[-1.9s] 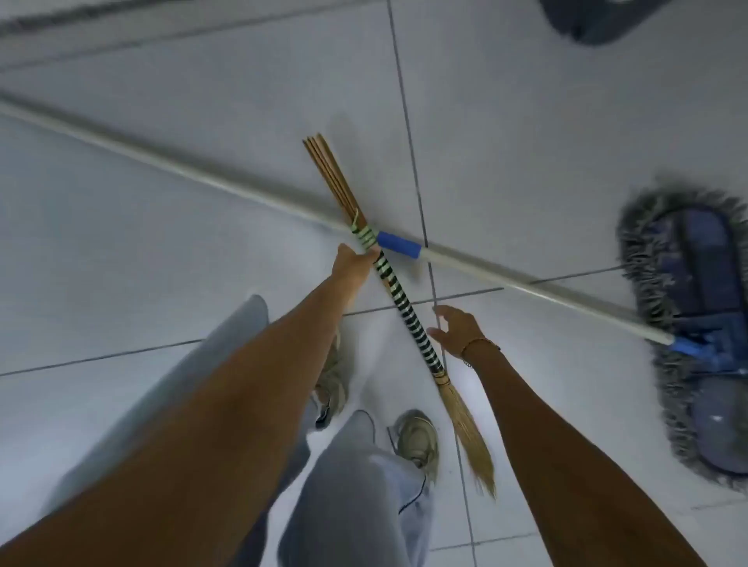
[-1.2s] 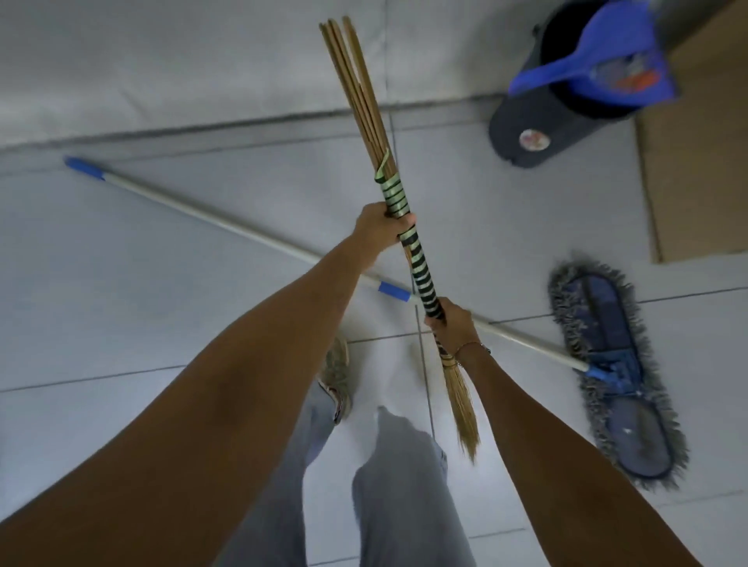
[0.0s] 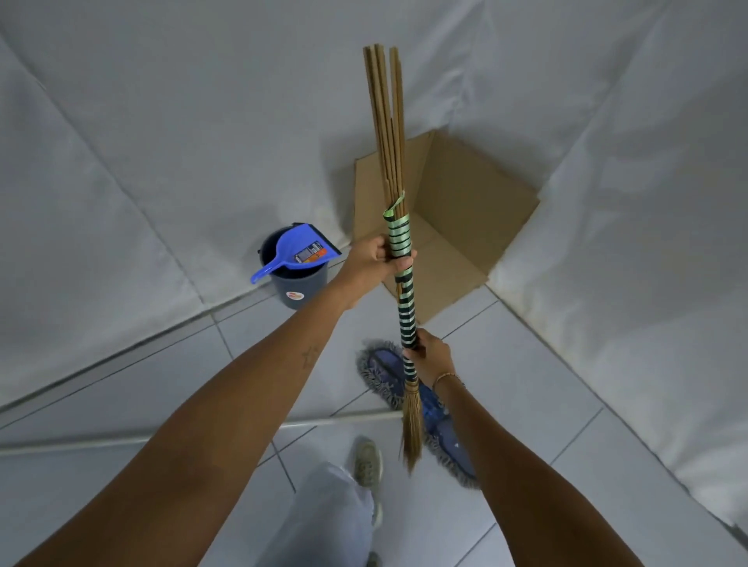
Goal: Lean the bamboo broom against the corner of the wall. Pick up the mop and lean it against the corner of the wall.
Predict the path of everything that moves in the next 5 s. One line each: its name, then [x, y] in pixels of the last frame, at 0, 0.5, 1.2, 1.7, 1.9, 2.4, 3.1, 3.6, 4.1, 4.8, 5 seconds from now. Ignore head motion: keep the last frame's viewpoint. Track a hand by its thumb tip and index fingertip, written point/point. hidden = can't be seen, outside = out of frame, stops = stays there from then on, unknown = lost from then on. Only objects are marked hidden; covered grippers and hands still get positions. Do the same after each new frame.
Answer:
bamboo broom with striped wrap: [404, 290] [455, 252] [447, 204] [431, 186] [437, 185] [420, 201] [409, 208] [417, 199] stops
left hand: [409, 266]/[408, 250] [497, 179]/[491, 172] [537, 102]/[529, 100] [509, 74]/[500, 74] [502, 72]/[494, 72] [469, 92]/[462, 92] [439, 122]/[434, 121] [432, 164]/[423, 169] [428, 251]/[423, 259] [382, 411]/[371, 427] [334, 445]/[327, 455]
right hand: [406, 352]/[407, 340] [482, 264]/[480, 257] [519, 176]/[515, 171] [496, 146]/[493, 144] [482, 139]/[483, 142] [456, 145]/[455, 146] [437, 154]/[433, 158] [441, 160]/[438, 165] [434, 227]/[428, 234] [377, 360]/[385, 363] [342, 394]/[349, 399]

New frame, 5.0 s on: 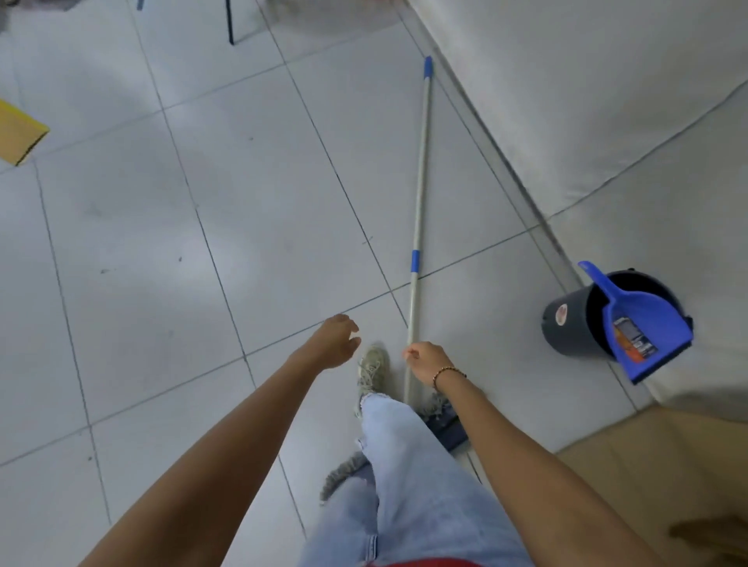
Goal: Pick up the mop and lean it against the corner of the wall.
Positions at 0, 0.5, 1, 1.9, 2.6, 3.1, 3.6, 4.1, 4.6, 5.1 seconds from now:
flat mop with white and blue handle: [416, 261] [416, 261] [416, 261] [415, 262] [501, 182] [629, 160] [714, 327] outside outside outside
left hand: [357, 338]/[353, 330] [365, 194]/[367, 201] [374, 157]/[374, 164] [419, 225]/[412, 226] [564, 79]/[567, 80] outside outside unknown
right hand: [412, 354]/[406, 362] [431, 245]/[422, 248] [428, 217]/[420, 226] [408, 290]/[413, 293] [464, 236]/[474, 239] [543, 232]/[557, 211] [593, 334]/[618, 348] [728, 516]/outside outside outside

